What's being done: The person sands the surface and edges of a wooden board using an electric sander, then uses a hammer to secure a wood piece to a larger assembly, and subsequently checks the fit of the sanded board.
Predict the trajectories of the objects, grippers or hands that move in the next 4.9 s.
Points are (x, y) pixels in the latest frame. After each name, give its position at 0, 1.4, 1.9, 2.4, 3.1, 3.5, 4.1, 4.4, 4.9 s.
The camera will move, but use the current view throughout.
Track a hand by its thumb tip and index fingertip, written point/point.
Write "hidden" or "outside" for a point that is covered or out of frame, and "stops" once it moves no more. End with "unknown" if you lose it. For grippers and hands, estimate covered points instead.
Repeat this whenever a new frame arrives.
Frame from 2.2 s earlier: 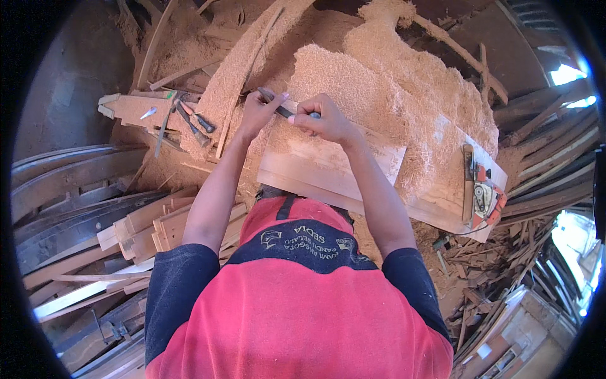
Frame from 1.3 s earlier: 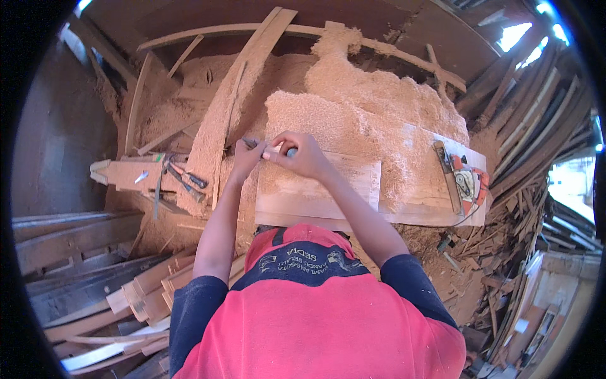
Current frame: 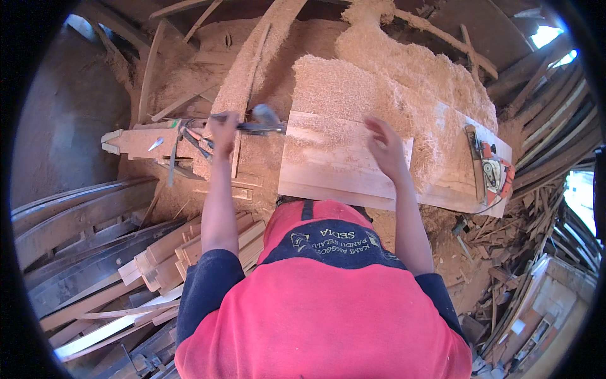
metal F-clamp with blue-grey handle: (254, 125) (238, 140) stops
pale rectangular wooden board: (343, 159) (368, 155) (330, 192) (309, 176) (323, 143) (329, 144) (333, 145) (339, 152) (330, 142)
left hand: (232, 112)/(232, 115) (278, 141)/(286, 144) (270, 243)/(267, 238) (302, 231)/(294, 228) (275, 201)/(275, 201) (266, 181)/(265, 175) (275, 189)/(278, 174) (288, 206)/(289, 196) (288, 187)/(282, 169)
right hand: (371, 141)/(370, 120) (436, 175)/(434, 169) (395, 192)/(392, 177) (383, 179)/(378, 168) (346, 199)/(344, 197) (367, 191)/(359, 193) (366, 202)/(361, 197) (362, 207)/(363, 203) (359, 195)/(358, 194)

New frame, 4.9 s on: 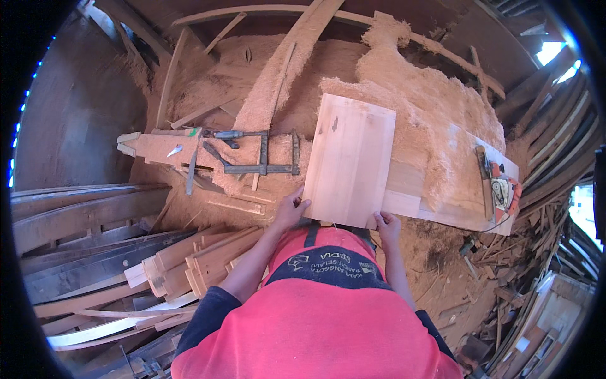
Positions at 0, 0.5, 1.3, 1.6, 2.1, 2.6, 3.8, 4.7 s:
metal F-clamp with blue-grey handle: (262, 154) (262, 154) (269, 150) (282, 155) (288, 156) (305, 149) (305, 144) (308, 143)
left hand: (308, 203)/(303, 185) (261, 173)/(262, 175) (245, 147)/(247, 152) (258, 150)/(259, 154) (277, 138)/(274, 143) (293, 131)/(287, 137) (289, 131)/(284, 137) (292, 126)/(286, 133)
right hand: (375, 213)/(375, 212) (378, 214)/(378, 216) (376, 191)/(385, 182) (299, 152)/(309, 128) (309, 151)/(315, 141) (319, 145)/(326, 136) (373, 177)/(393, 170) (321, 149)/(337, 135)

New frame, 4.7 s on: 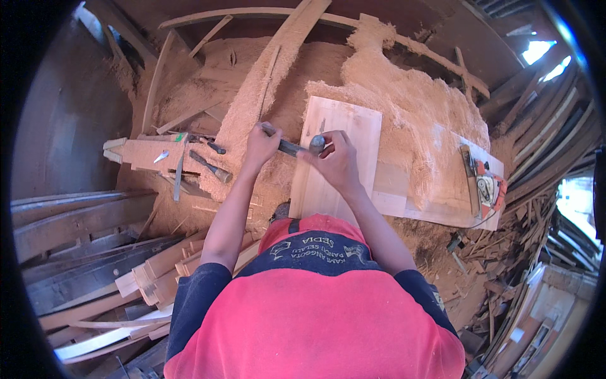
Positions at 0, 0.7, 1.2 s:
metal F-clamp with blue-grey handle: (294, 148) (295, 147) (281, 145)
right hand: (307, 153)/(322, 139) (307, 151)/(312, 137) (300, 152)/(307, 136)

